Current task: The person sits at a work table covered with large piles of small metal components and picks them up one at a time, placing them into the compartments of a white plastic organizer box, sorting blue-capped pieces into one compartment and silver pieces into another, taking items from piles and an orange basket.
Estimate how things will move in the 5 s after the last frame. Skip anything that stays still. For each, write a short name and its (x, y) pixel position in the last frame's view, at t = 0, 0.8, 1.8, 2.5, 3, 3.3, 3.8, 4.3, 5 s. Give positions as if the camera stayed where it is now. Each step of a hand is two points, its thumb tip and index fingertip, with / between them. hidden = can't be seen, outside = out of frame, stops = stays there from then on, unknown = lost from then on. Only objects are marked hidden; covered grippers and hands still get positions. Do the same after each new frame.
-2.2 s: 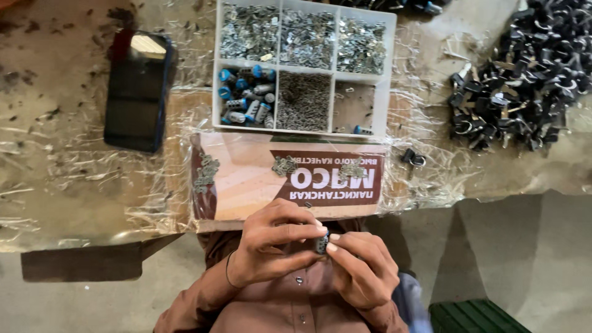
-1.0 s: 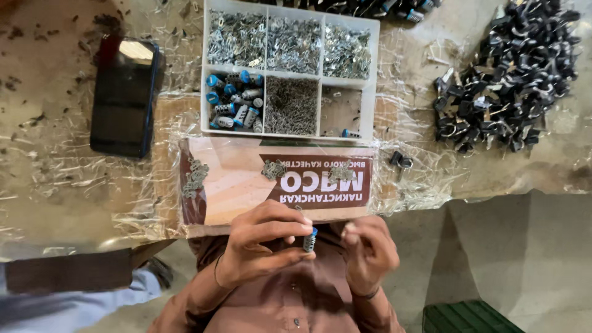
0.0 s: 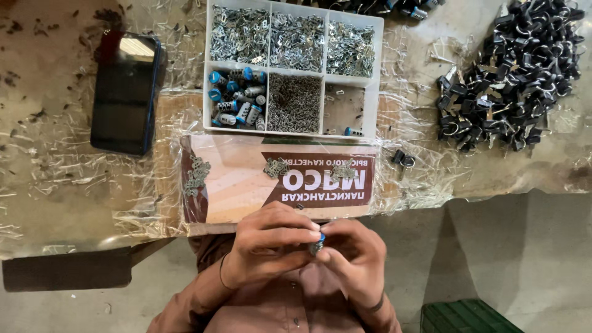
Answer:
blue-capped lock cylinder: (317, 243) (229, 213) (234, 222) (279, 236) (280, 231) (284, 232) (290, 228) (286, 237) (289, 226)
left hand: (316, 257)/(317, 234) (238, 227)/(218, 202) (241, 238)/(224, 210) (284, 250)/(274, 225) (280, 243)/(273, 218) (283, 245)/(274, 221) (286, 237)/(284, 221) (287, 248)/(280, 225) (293, 240)/(285, 212)
right hand: (320, 250)/(325, 231) (273, 216)/(292, 178) (293, 221)/(290, 217) (309, 229)/(309, 224) (301, 236)/(305, 231) (298, 239)/(303, 233) (298, 236)/(302, 230) (315, 220)/(322, 209) (312, 225)/(330, 198)

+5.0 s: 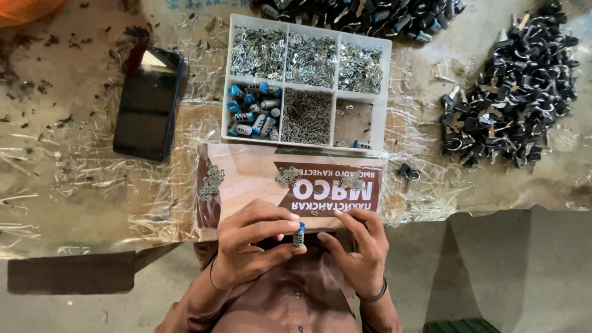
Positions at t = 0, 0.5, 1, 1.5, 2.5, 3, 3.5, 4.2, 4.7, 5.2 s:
blue-capped lock cylinder: (299, 235) (304, 236) (317, 246) (314, 241) (337, 199) (328, 211) (317, 206) hidden hidden hidden
black-headed keys on a ring: (409, 172) (409, 172) (409, 172) (409, 172) (358, 199) (348, 209) (328, 210) hidden hidden hidden
left hand: (302, 249)/(296, 221) (306, 249)/(302, 223) (315, 261)/(314, 232) (315, 256)/(309, 225) (323, 212)/(327, 199) (314, 219)/(321, 208) (305, 213)/(304, 200) (258, 217)/(251, 207) (282, 220)/(275, 208) (284, 221)/(277, 207)
right hand: (319, 236)/(338, 209) (330, 240)/(333, 226) (333, 253)/(334, 248) (342, 243)/(342, 222) (363, 199)/(361, 187) (336, 210)/(335, 197) (328, 201)/(324, 192) (416, 145)/(439, 83) (332, 217)/(338, 210) (297, 210)/(303, 188)

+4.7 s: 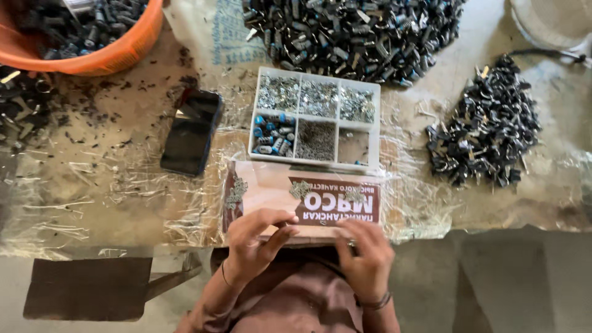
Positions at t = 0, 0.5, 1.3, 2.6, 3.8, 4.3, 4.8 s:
left hand: (295, 227)/(290, 216) (297, 228)/(291, 215) (280, 115)/(283, 113) (308, 145)/(305, 114) (315, 157)/(313, 133) (311, 149)/(305, 124) (311, 148)/(310, 126)
right hand: (338, 232)/(343, 224) (307, 226)/(312, 205) (321, 201)/(325, 194) (324, 130)/(328, 123) (333, 136)/(333, 134) (331, 134)/(330, 139) (325, 151)/(327, 146)

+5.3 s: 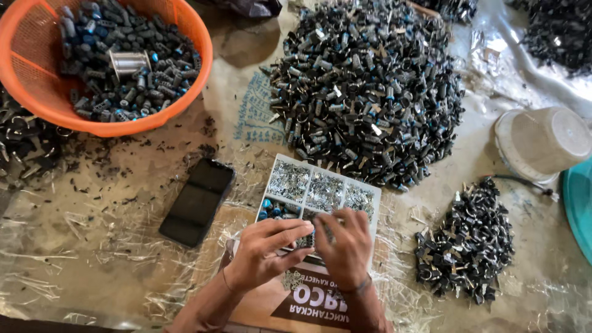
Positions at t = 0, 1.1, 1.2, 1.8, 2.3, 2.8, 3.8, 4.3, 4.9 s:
left hand: (309, 250)/(308, 227) (309, 254)/(307, 230) (309, 253)/(307, 230) (310, 255)/(307, 230) (310, 255)/(311, 233) stops
right hand: (315, 221)/(322, 217) (321, 242)/(319, 245) (323, 243)/(320, 248) (323, 243)/(319, 245) (320, 249)/(320, 244) (314, 251)/(318, 244) (315, 253)/(318, 248) (316, 253)/(319, 247) (326, 236)/(334, 230)

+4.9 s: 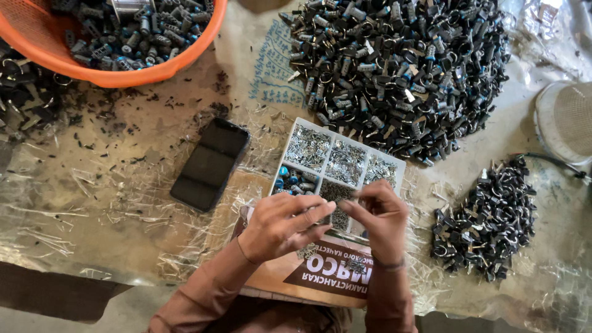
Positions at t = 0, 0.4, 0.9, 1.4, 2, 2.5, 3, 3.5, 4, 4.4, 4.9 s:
left hand: (329, 228)/(333, 206) (324, 222)/(326, 198) (324, 220)/(327, 197) (325, 221)/(328, 199) (324, 219)/(330, 200) (325, 223)/(334, 203) (327, 219)/(327, 198) (325, 215)/(328, 192) (325, 219)/(325, 194) stops
right hand: (344, 206)/(353, 200) (348, 200)/(353, 192) (337, 215)/(339, 206) (339, 216)/(342, 208) (333, 213)/(340, 207) (335, 213)/(340, 200) (331, 202)/(335, 195) (336, 193)/(341, 188) (335, 210)/(336, 210) (333, 208)/(335, 206) (339, 206)/(338, 209)

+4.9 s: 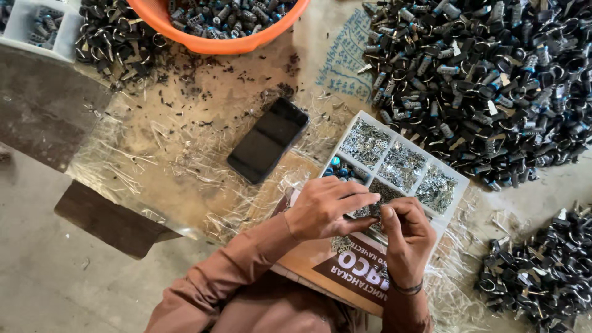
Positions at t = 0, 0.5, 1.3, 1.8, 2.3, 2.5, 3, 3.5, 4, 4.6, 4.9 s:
black smartphone with blue back: (267, 141) (267, 141) (267, 141) (267, 141) (267, 141) (262, 148) (499, 171) (514, 289) (472, 248) (462, 230) (465, 227)
blue-capped lock cylinder: (376, 209) (374, 211) (375, 216) (368, 213) (321, 185) (315, 188) (307, 188) (311, 187) stops
left hand: (373, 222)/(376, 196) (370, 224)/(376, 198) (371, 227)/(376, 203) (365, 226)/(366, 199) (331, 195)/(310, 171) (323, 196)/(301, 173) (316, 198)/(296, 175) (320, 200)/(304, 174) (323, 197)/(310, 173) stops
right hand: (386, 210)/(384, 213) (383, 210)/(383, 216) (391, 214)/(401, 208) (403, 223)/(395, 214) (271, 140)/(305, 105) (270, 140)/(295, 107) (564, 217)/outside (566, 294)/(548, 256) (503, 217)/(503, 207) (453, 219)/(493, 210) (435, 237)/(475, 226)

